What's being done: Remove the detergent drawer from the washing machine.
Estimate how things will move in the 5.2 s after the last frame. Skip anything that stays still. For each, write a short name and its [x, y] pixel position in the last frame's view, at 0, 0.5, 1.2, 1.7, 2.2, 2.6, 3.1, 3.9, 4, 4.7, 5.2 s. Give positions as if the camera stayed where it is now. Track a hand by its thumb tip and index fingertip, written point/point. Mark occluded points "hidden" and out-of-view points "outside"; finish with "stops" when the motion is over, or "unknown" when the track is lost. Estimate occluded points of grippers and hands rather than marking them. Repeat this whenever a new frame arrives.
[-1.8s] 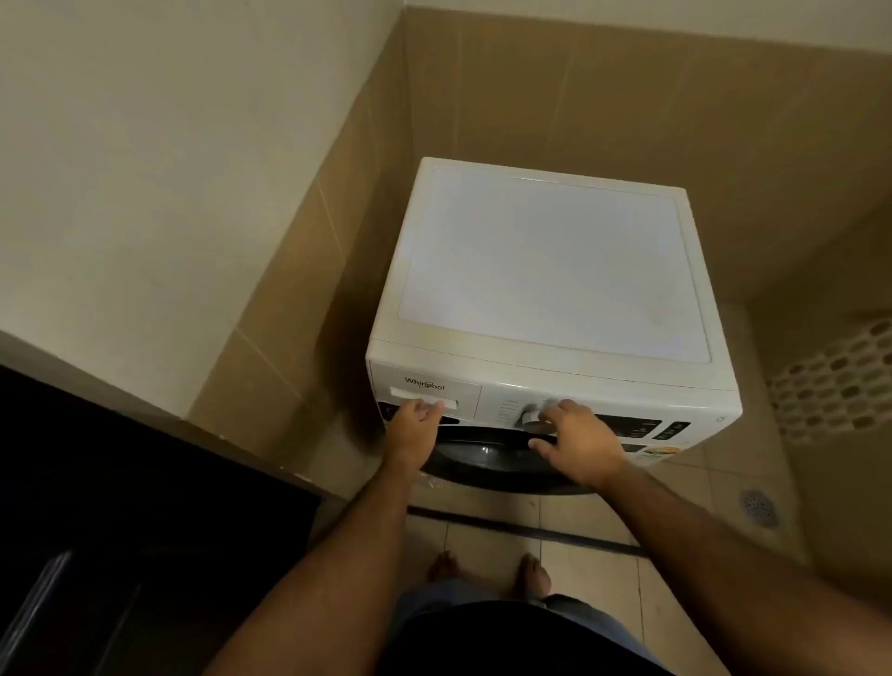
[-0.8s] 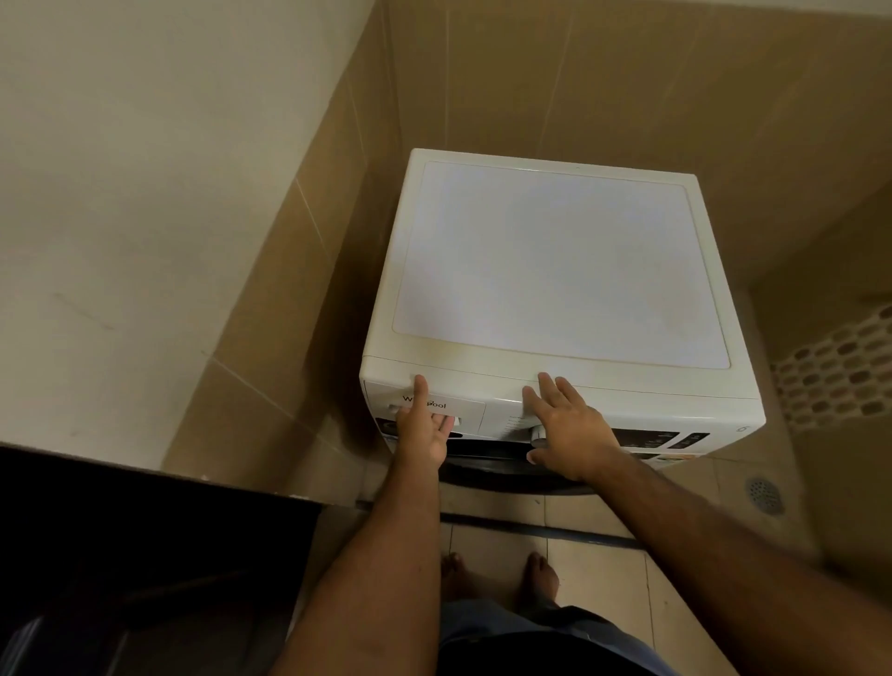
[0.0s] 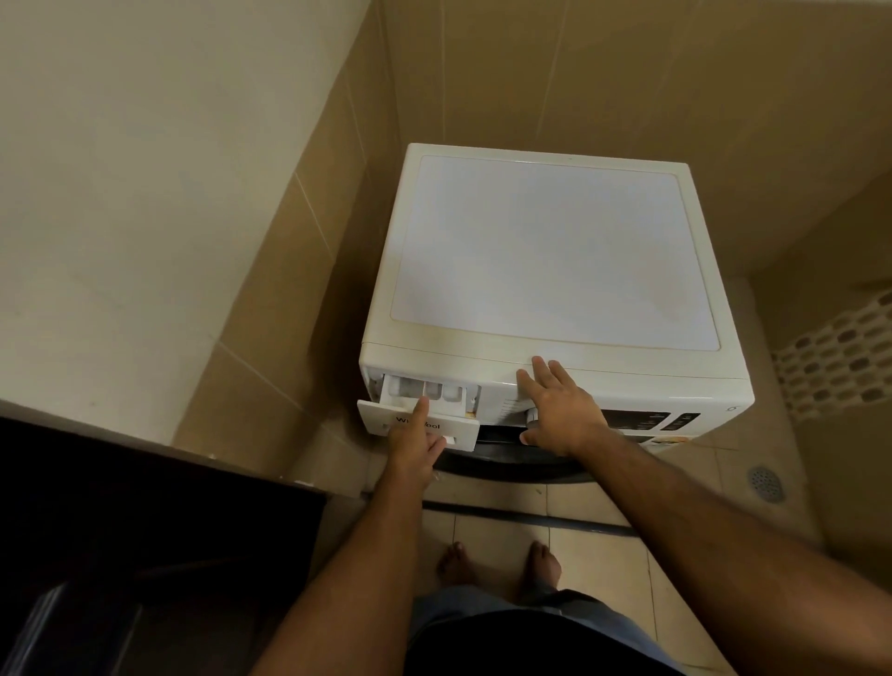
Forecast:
white detergent drawer: [422, 406] [419, 427] [418, 430] [416, 430] [415, 432] [413, 439] [410, 461] [443, 483] [472, 478] [733, 461] outside
left hand: [428, 402]/[417, 418] [423, 457]/[409, 463] [421, 465]/[408, 474] [424, 467]/[406, 470] [427, 471]/[408, 469] [424, 486]/[407, 482] [412, 542]/[407, 529] [429, 572]/[412, 538] [448, 568]/[428, 533] [629, 477]/[637, 446] [839, 498]/[840, 473]
right hand: [520, 435]/[521, 366] [519, 440]/[521, 367] [497, 437]/[507, 395] [451, 414]/[454, 389] [458, 418]/[454, 385] [454, 431]/[452, 387] [443, 485]/[468, 416] [478, 508]/[502, 441] [503, 511]/[528, 446] [767, 510]/[790, 497] outside

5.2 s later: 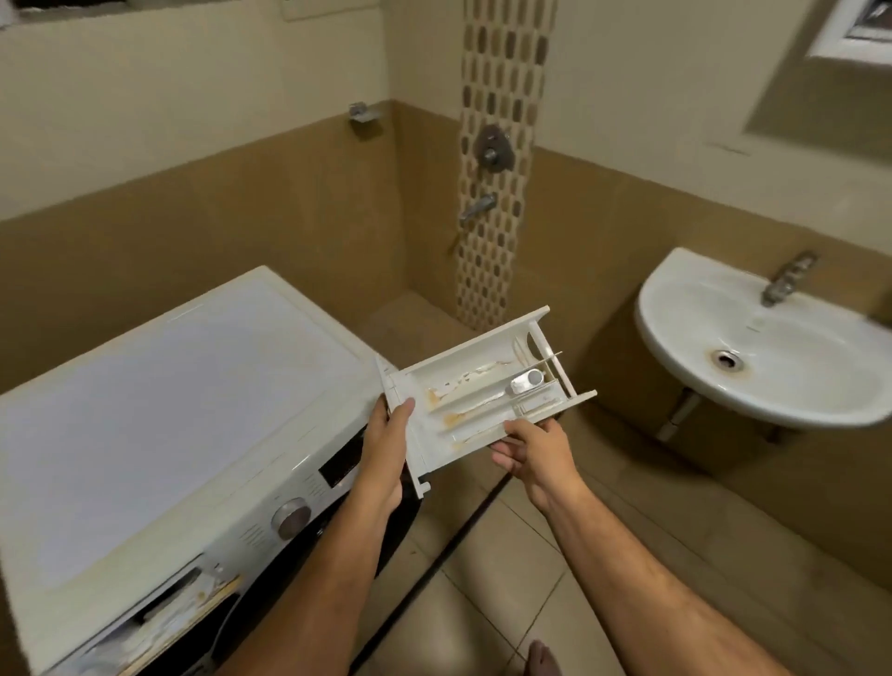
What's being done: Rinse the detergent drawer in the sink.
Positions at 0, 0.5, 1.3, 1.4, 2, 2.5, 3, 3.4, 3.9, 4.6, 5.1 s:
white detergent drawer: [477, 394] [641, 374] [800, 342] [803, 332] [793, 324] [791, 320] [787, 323] [782, 323] [791, 322] stops
left hand: [414, 400]/[413, 385] [577, 357]/[572, 342] [748, 311]/[739, 308] [752, 305]/[739, 297] [749, 301]/[729, 293] [758, 300]/[751, 296] [759, 301]/[739, 297] [751, 302]/[739, 298] [759, 304]/[747, 302] [763, 306]/[738, 303] [759, 304]/[734, 300]
right hand: [504, 424]/[513, 411] [660, 413]/[661, 402] [810, 377]/[810, 378] [814, 363]/[815, 364] [810, 340]/[801, 351] [847, 284]/[850, 289] [819, 248]/[819, 257] [806, 258]/[810, 262] [807, 261]/[805, 267] [816, 261]/[809, 267] [816, 261]/[809, 268]

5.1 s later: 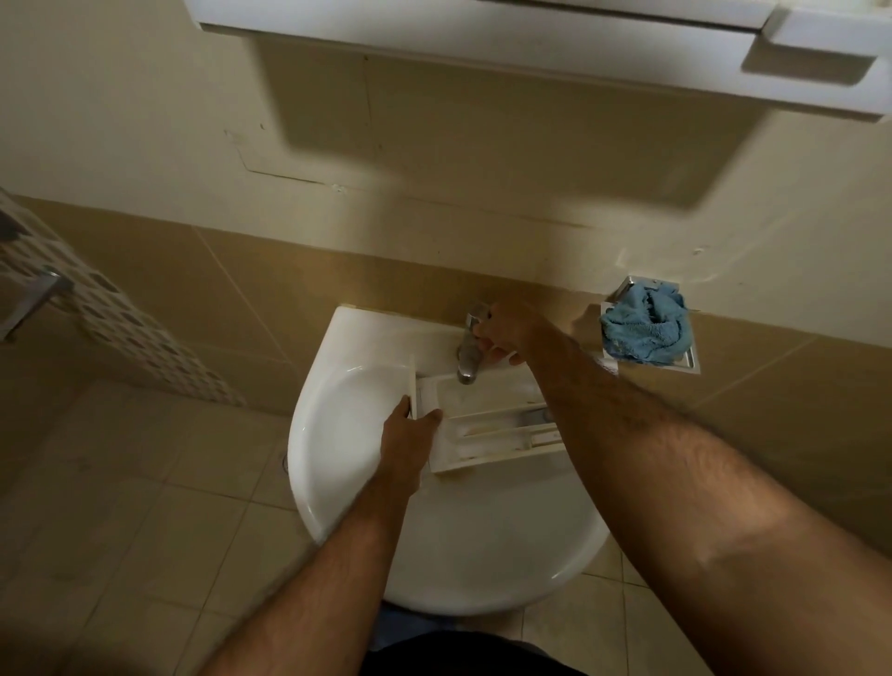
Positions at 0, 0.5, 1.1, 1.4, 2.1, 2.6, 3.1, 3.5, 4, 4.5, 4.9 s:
white detergent drawer: [488, 421] [477, 427] [452, 430] [450, 431] [491, 421] [478, 427] [456, 432] [464, 431] [446, 441] [445, 444] [427, 447]
left hand: [436, 411]/[415, 396] [420, 419]/[407, 401] [391, 413]/[360, 395] [391, 416]/[369, 402] [434, 416]/[433, 406] [421, 428]/[412, 407] [393, 420]/[372, 400] [404, 434]/[405, 421] [387, 463]/[388, 432] [387, 481]/[373, 459] [391, 492]/[364, 472]
right hand: [479, 328]/[479, 333] [532, 345]/[533, 342] [511, 431]/[515, 431] [518, 427]/[522, 420] [571, 415]/[574, 402] [558, 418]/[560, 411] [526, 432]/[524, 427] [548, 407]/[550, 391] [540, 420]/[537, 406] [515, 426]/[537, 427] [448, 466]/[452, 460]

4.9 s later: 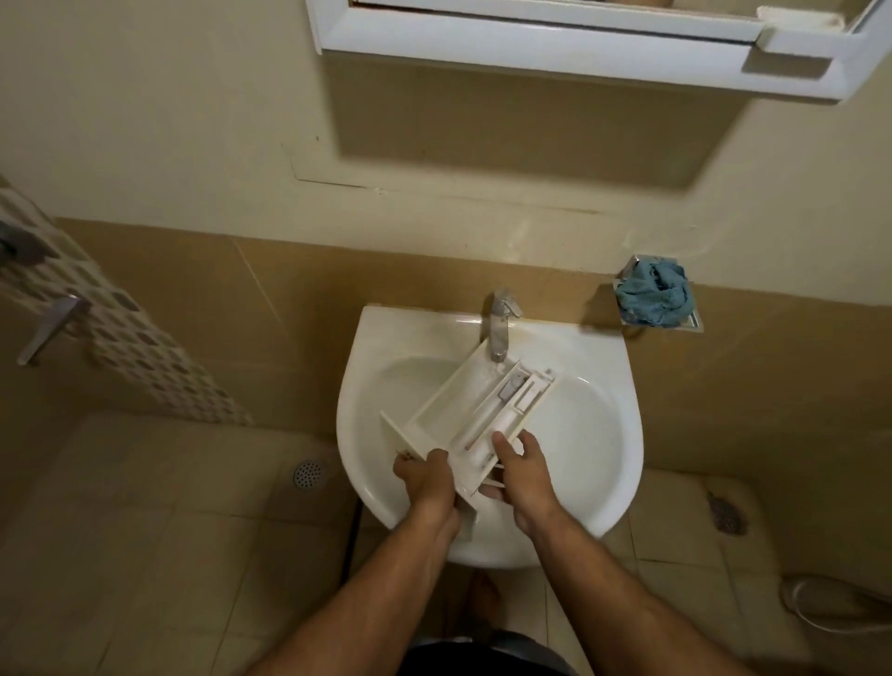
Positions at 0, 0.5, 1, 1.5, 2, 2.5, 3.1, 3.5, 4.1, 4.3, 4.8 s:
white detergent drawer: [472, 420] [485, 428] [489, 422] [507, 426] [519, 421] [510, 412] [502, 398] [498, 391] [488, 412] [484, 405] [496, 388]
left hand: [445, 460]/[414, 449] [378, 429]/[397, 454] [435, 417]/[435, 429] [470, 417]/[480, 430] [488, 423]/[493, 427] [493, 429]/[498, 419] [493, 417]/[496, 409] [487, 409]/[488, 405] [470, 427]/[473, 433] [463, 423]/[466, 425] [465, 398]/[468, 399]
right hand: [494, 433]/[494, 430] [518, 430]/[505, 436] [519, 420]/[507, 429] [538, 407]/[524, 411] [537, 391]/[528, 392] [533, 382]/[525, 383] [569, 386]/[598, 370] [561, 409]/[575, 389] [556, 435]/[569, 412] [551, 427]/[565, 402] [551, 415]/[563, 389]

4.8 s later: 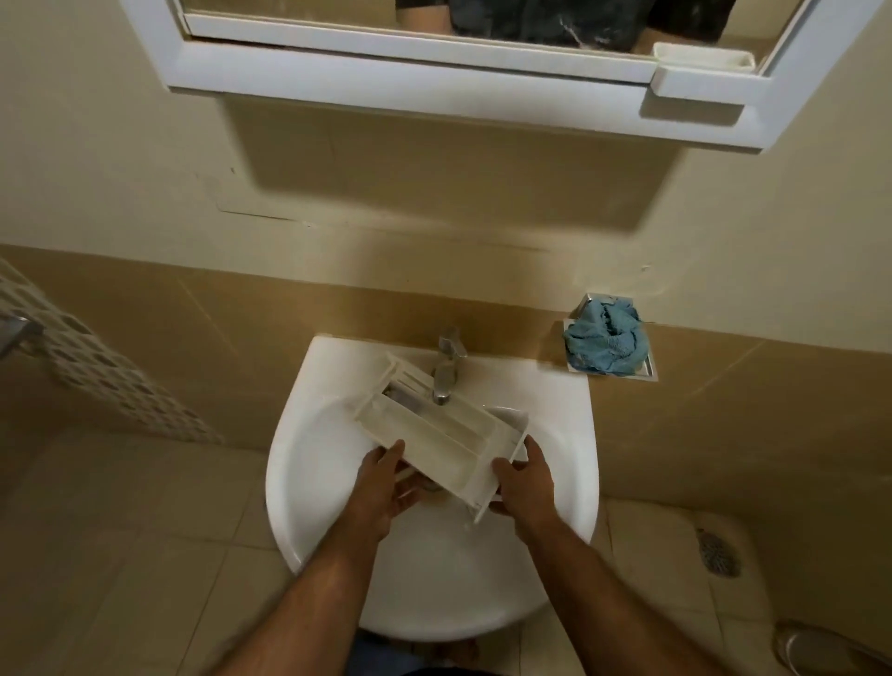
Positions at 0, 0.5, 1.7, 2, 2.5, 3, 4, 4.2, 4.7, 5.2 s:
white detergent drawer: [439, 432] [435, 433] [413, 472] [413, 469] [419, 464] [435, 437] [410, 415] [432, 422] [439, 435] [451, 439]
left hand: [403, 443]/[408, 444] [404, 443]/[409, 443] [388, 449]/[372, 446] [400, 428]/[370, 429] [433, 404]/[370, 408] [391, 430]/[395, 430] [371, 421]/[373, 417] [387, 425]/[388, 418] [393, 432]/[380, 425] [405, 442]/[405, 430]
right hand: [497, 464]/[514, 433] [501, 465]/[519, 434] [475, 501]/[470, 497] [473, 502]/[469, 510] [464, 512]/[454, 524] [498, 457]/[513, 442] [473, 429]/[504, 415] [494, 447]/[522, 428] [494, 469]/[513, 448] [509, 472]/[535, 448]

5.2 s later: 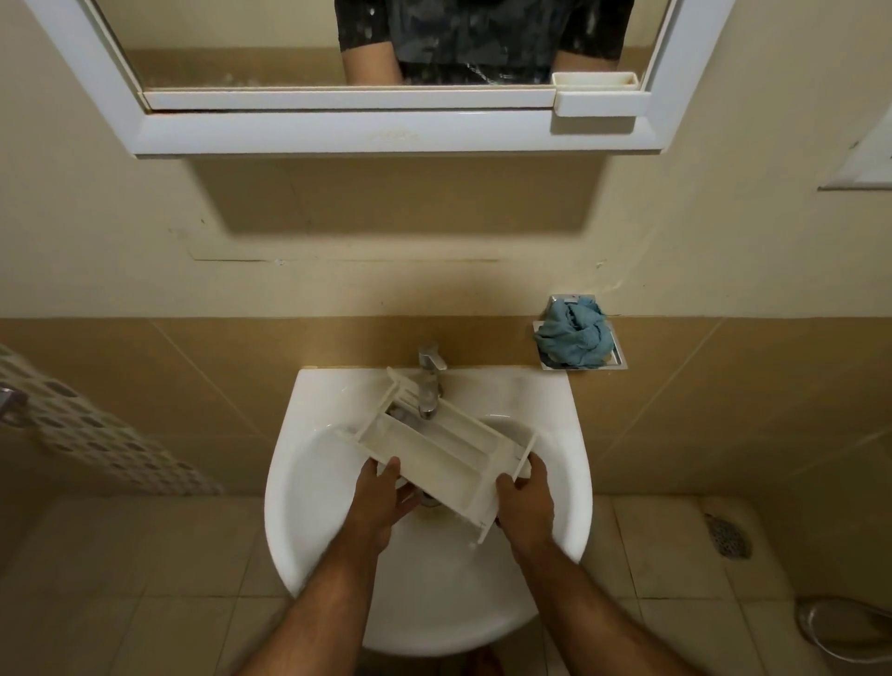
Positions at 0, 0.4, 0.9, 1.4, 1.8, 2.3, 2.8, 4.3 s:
white detergent drawer: [442, 452] [417, 466] [429, 446] [412, 456] [418, 442] [433, 476] [417, 489] [415, 462]
left hand: [397, 460]/[396, 449] [378, 452]/[376, 455] [399, 419]/[382, 406] [353, 418]/[368, 425] [375, 441]/[385, 436] [385, 450]/[394, 452] [374, 443]/[372, 443] [373, 426]/[380, 421]
right hand: [501, 476]/[524, 450] [481, 483]/[476, 483] [463, 512]/[454, 514] [467, 489]/[459, 495] [483, 463]/[508, 444] [506, 449]/[547, 442] [448, 449]/[438, 454] [433, 452]/[423, 450]

